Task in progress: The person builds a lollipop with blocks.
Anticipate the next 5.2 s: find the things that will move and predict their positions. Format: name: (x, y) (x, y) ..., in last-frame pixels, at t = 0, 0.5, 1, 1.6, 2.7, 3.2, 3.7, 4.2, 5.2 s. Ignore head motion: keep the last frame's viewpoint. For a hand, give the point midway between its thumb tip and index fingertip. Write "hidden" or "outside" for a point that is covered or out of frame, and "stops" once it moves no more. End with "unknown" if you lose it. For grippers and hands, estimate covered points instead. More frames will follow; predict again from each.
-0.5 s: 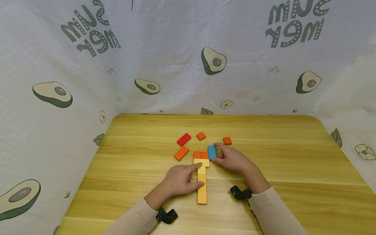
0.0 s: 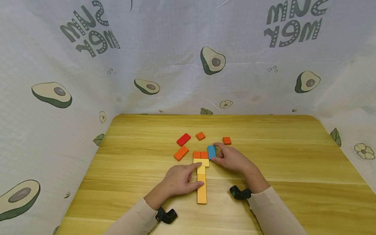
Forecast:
orange rectangular block: (182, 153) (182, 153) (182, 153) (187, 152) (189, 152) stops
left hand: (210, 175) (209, 173) (187, 153) (195, 152) stops

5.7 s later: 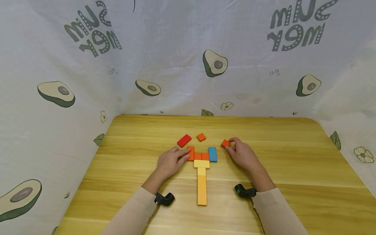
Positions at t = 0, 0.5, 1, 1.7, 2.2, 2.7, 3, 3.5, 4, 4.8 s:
small orange square block: (226, 144) (214, 144) (203, 146) (199, 148) stops
right hand: (235, 145) (223, 147) (210, 148) (206, 148) (206, 149) (206, 150) (207, 150) (208, 147) (215, 138) (210, 138)

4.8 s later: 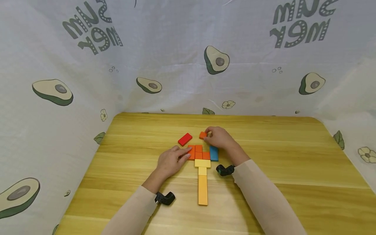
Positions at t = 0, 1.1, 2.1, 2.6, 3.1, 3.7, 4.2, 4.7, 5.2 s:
small orange square block: (203, 135) (206, 144) (206, 149) stops
red rectangular block: (185, 139) (185, 139) (185, 139) (185, 139) (185, 139) (185, 139) (185, 139) (185, 139) (195, 137)
left hand: (198, 152) (197, 153) (197, 153) (198, 153) (197, 153) (197, 152) (194, 148) (189, 142) (198, 138)
right hand: (211, 137) (215, 145) (215, 149) (220, 149) (216, 150) (220, 149) stops

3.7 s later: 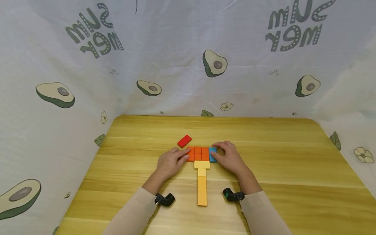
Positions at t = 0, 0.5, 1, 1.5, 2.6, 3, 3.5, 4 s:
red rectangular block: (184, 141) (184, 141) (184, 141) (194, 138) (202, 143) stops
left hand: (196, 154) (193, 149) (188, 144) (197, 140) (204, 142) (204, 142) (199, 145) (198, 150)

